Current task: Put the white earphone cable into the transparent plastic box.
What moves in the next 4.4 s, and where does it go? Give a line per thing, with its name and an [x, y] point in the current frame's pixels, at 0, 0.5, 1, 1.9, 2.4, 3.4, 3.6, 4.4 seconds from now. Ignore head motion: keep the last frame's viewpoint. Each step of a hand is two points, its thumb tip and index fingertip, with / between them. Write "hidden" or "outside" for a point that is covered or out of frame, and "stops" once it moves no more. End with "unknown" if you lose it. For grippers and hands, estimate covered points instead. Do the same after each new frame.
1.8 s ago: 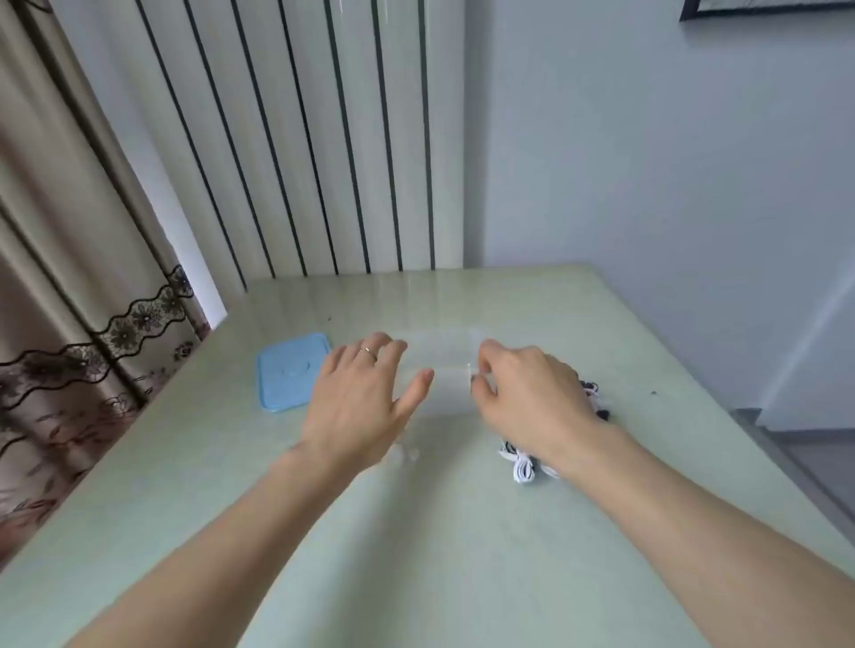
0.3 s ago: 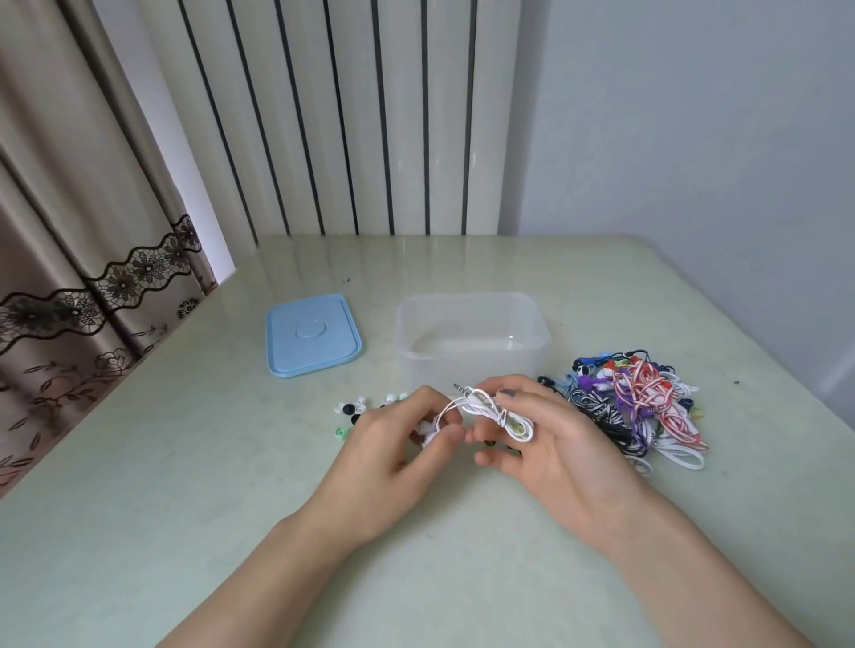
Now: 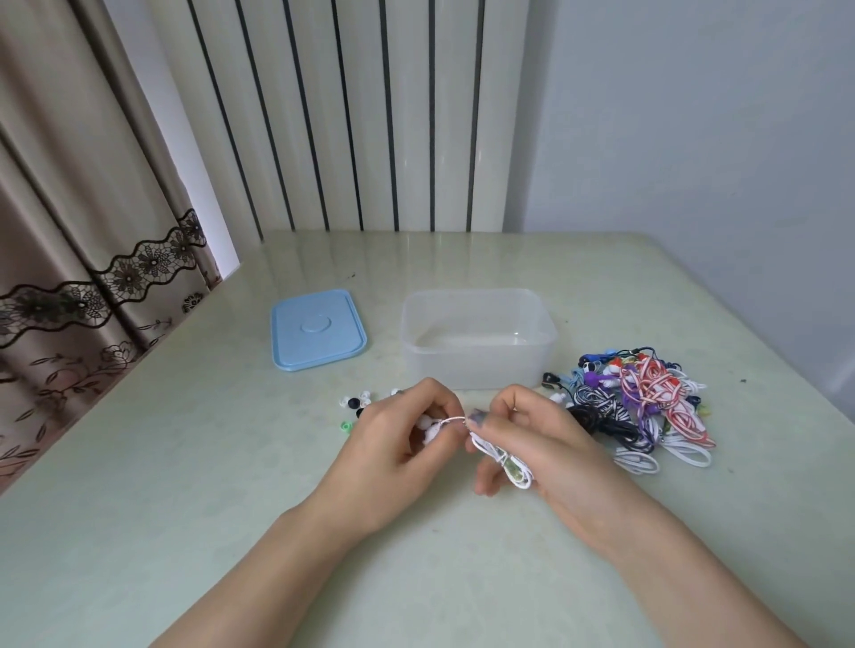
white earphone cable: [497, 456] [508, 460] [522, 465] [507, 458] [518, 458] [512, 452] [506, 455] [504, 461]
white silicone ear tip: hidden hidden [461, 429] [455, 411] [464, 413] [471, 396] [470, 397] hidden
left hand: [458, 422]/[454, 430] [407, 436]/[421, 413] [456, 429]/[459, 427] [447, 417]/[450, 414] [457, 414]/[466, 411] [477, 446]/[472, 430] [464, 428]/[454, 419] [431, 434]/[437, 420]
right hand: [468, 418]/[490, 428] [487, 436]/[465, 409] [481, 421]/[465, 405] [474, 411]/[474, 406] [483, 408]/[474, 397] [482, 401]/[474, 390] [483, 405]/[475, 376] [472, 401]/[469, 410]

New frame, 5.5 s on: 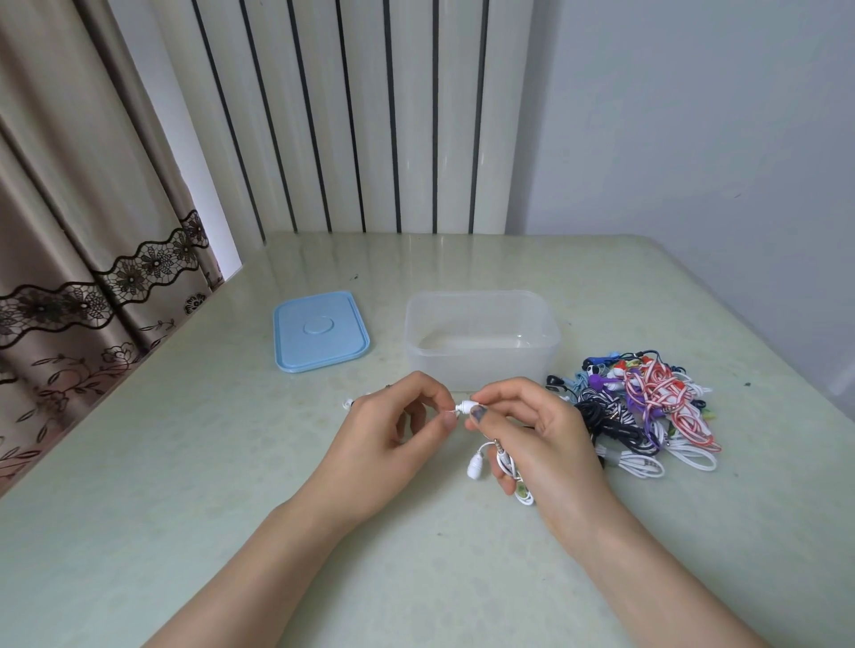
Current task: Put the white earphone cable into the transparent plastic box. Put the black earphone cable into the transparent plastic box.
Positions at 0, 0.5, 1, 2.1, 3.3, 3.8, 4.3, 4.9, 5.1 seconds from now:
white earphone cable: [506, 464] [500, 464] [509, 463] [508, 445] hidden [433, 342] stops
black earphone cable: hidden hidden hidden hidden [551, 432] [524, 438] [528, 382] [506, 443] [498, 458]
white silicone ear tip: [474, 473] [467, 476] [474, 469] [468, 447] hidden hidden hidden hidden hidden
left hand: [450, 415]/[450, 419] [453, 423]/[451, 417] [451, 421]/[460, 416] [457, 405]/[460, 406] [409, 319]/[418, 309] [465, 417]/[479, 402] [484, 433]/[484, 378] [509, 481]/[474, 429] [515, 482]/[503, 443]
right hand: [475, 410]/[477, 410] [471, 414]/[473, 414] [476, 412]/[475, 414] [497, 390]/[466, 395] [447, 334]/[436, 347] [551, 433]/[509, 414] [531, 380]/[510, 371] [490, 399]/[468, 396] [479, 401]/[461, 393]

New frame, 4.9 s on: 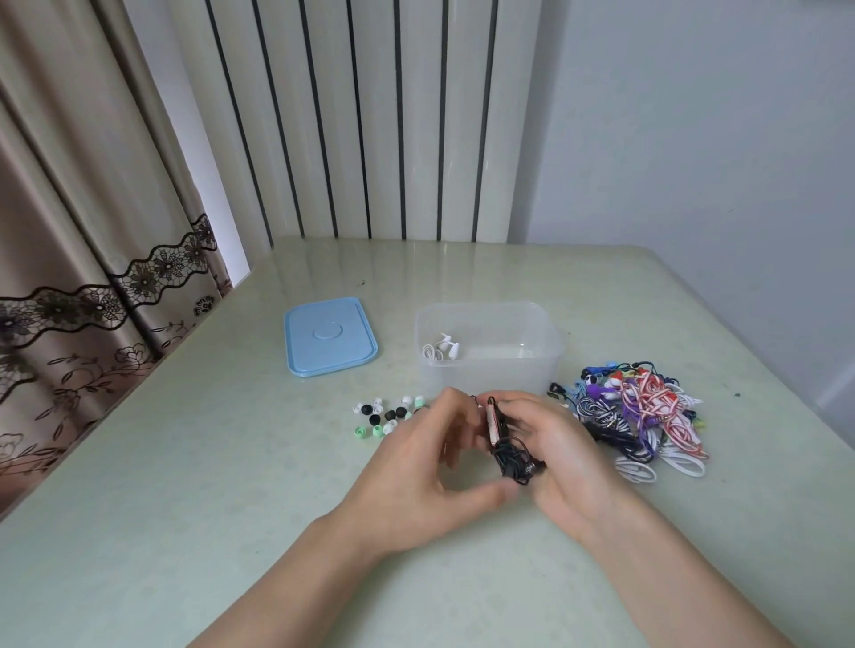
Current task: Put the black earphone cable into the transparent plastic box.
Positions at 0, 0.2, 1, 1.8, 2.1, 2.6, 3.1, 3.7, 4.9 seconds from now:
black earphone cable: [509, 448] [501, 462] [500, 454] [479, 456] [514, 468] [516, 484] [518, 492] [515, 491] [509, 487]
black silicone ear tip: hidden hidden hidden hidden hidden [427, 422] [425, 420] [427, 419] [462, 416]
left hand: [513, 484]/[480, 435] [518, 485]/[507, 449] [497, 459]/[498, 454] [453, 417]/[455, 407] [472, 425]/[462, 416] [406, 423]/[418, 412] [424, 424]/[430, 420] [424, 426]/[431, 419] [455, 424]/[455, 416]
right hand: [494, 406]/[474, 403] [484, 408]/[467, 400] [502, 382]/[460, 402] [492, 428]/[468, 398] [483, 415]/[473, 402] [481, 426]/[474, 410] [479, 413]/[468, 407] stops

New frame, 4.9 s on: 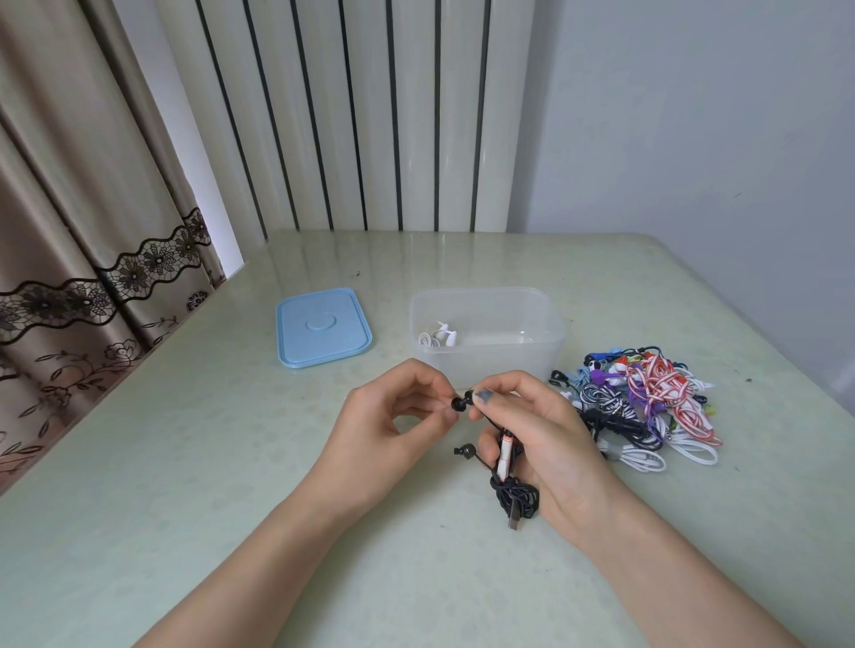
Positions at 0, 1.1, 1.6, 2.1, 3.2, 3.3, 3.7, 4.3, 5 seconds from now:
black earphone cable: [509, 478] [512, 496] [510, 503] [507, 502] [492, 507] stops
left hand: [450, 413]/[450, 403] [464, 416]/[467, 401] [460, 406]/[473, 398] [469, 401]/[464, 395] [468, 410]/[452, 409] [471, 410]/[453, 410] [457, 412]/[451, 407] [454, 408]/[461, 409] [466, 407]/[474, 395]
right hand: [474, 396]/[474, 398] [479, 399]/[495, 403] [478, 397]/[499, 405] [477, 390]/[470, 390] [475, 396]/[460, 394] [474, 395]/[461, 397] [468, 401]/[493, 429] [469, 404]/[493, 422] [474, 390]/[471, 407]

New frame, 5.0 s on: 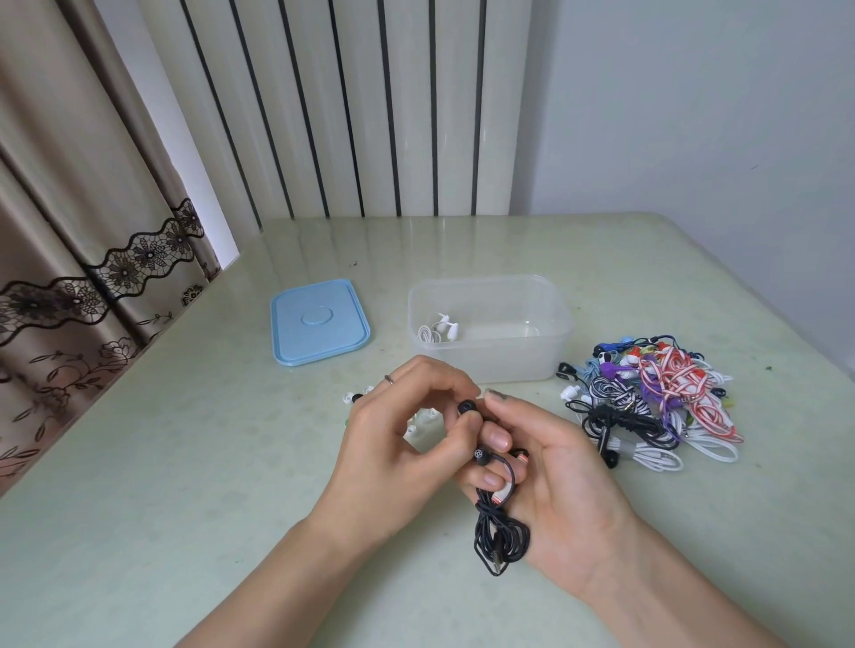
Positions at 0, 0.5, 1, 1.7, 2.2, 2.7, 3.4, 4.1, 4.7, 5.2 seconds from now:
black earphone cable: [500, 518] [501, 517] [504, 516] [506, 515] [508, 513] [503, 504] [492, 476] [488, 479] [486, 478] [491, 487]
black silicone ear tip: [466, 406] [471, 408] [474, 408] [473, 409] [466, 405] [459, 401] [454, 394] [457, 399] stops
left hand: [468, 410]/[476, 397] [462, 409]/[462, 408] [460, 410]/[463, 408] [470, 406]/[483, 405] [468, 408]/[468, 404] [456, 406]/[456, 400] [453, 397]/[447, 397] [460, 409]/[458, 404] [464, 408]/[469, 404] [455, 412]/[462, 401]
right hand: [476, 393]/[473, 412] [480, 396]/[483, 419] [485, 397]/[485, 413] [491, 395]/[491, 412] [483, 399]/[492, 421] [473, 411]/[464, 407] [476, 412]/[469, 389] [487, 406]/[478, 386] [473, 404]/[475, 387] [482, 407]/[469, 398]

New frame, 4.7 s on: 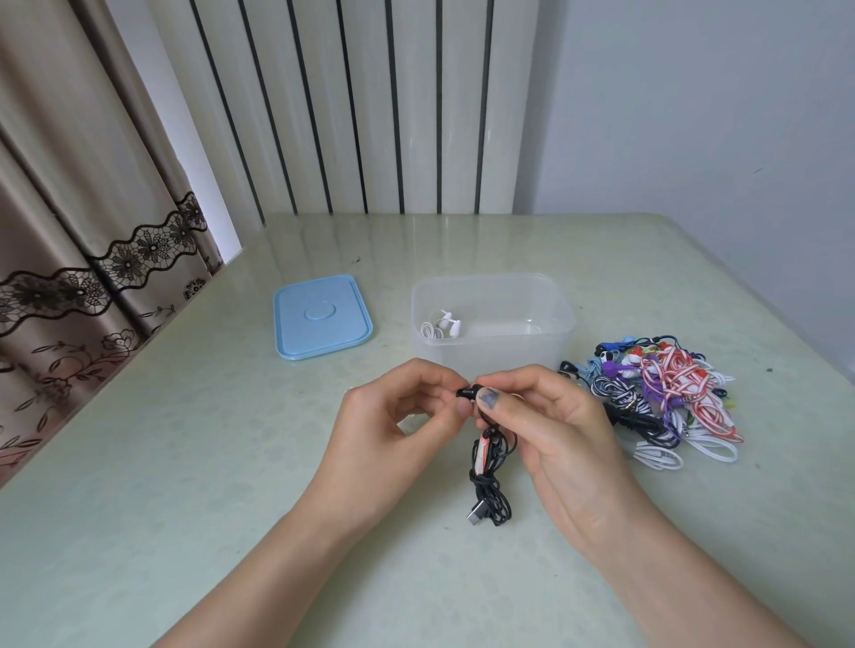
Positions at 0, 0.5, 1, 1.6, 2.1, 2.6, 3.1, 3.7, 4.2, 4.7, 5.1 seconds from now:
black earphone cable: [488, 473] [493, 481] [493, 482] [497, 481] [500, 487] [493, 487] [471, 498] [470, 491] [471, 493] [470, 489] [459, 499]
black silicone ear tip: [462, 393] [460, 399] [463, 405] [464, 402] [469, 401] [473, 390] [473, 386] [479, 383] [473, 383] [479, 386] [480, 379]
left hand: [466, 404]/[472, 399] [458, 408]/[464, 396] [465, 411]/[465, 401] [462, 413]/[464, 398] [471, 409]/[459, 405] [469, 399]/[456, 403] [471, 395]/[449, 407] [472, 382]/[463, 402] [481, 394]/[460, 395] [476, 383]/[465, 398] [476, 385]/[459, 401]
right hand: [476, 400]/[478, 383] [485, 402]/[472, 393] [482, 408]/[478, 392] [484, 412]/[484, 404] [476, 414]/[493, 412] [485, 400]/[482, 395] [479, 393]/[451, 385] [486, 396]/[463, 385] [472, 392]/[453, 381] [479, 392]/[457, 379] [479, 384]/[470, 387]

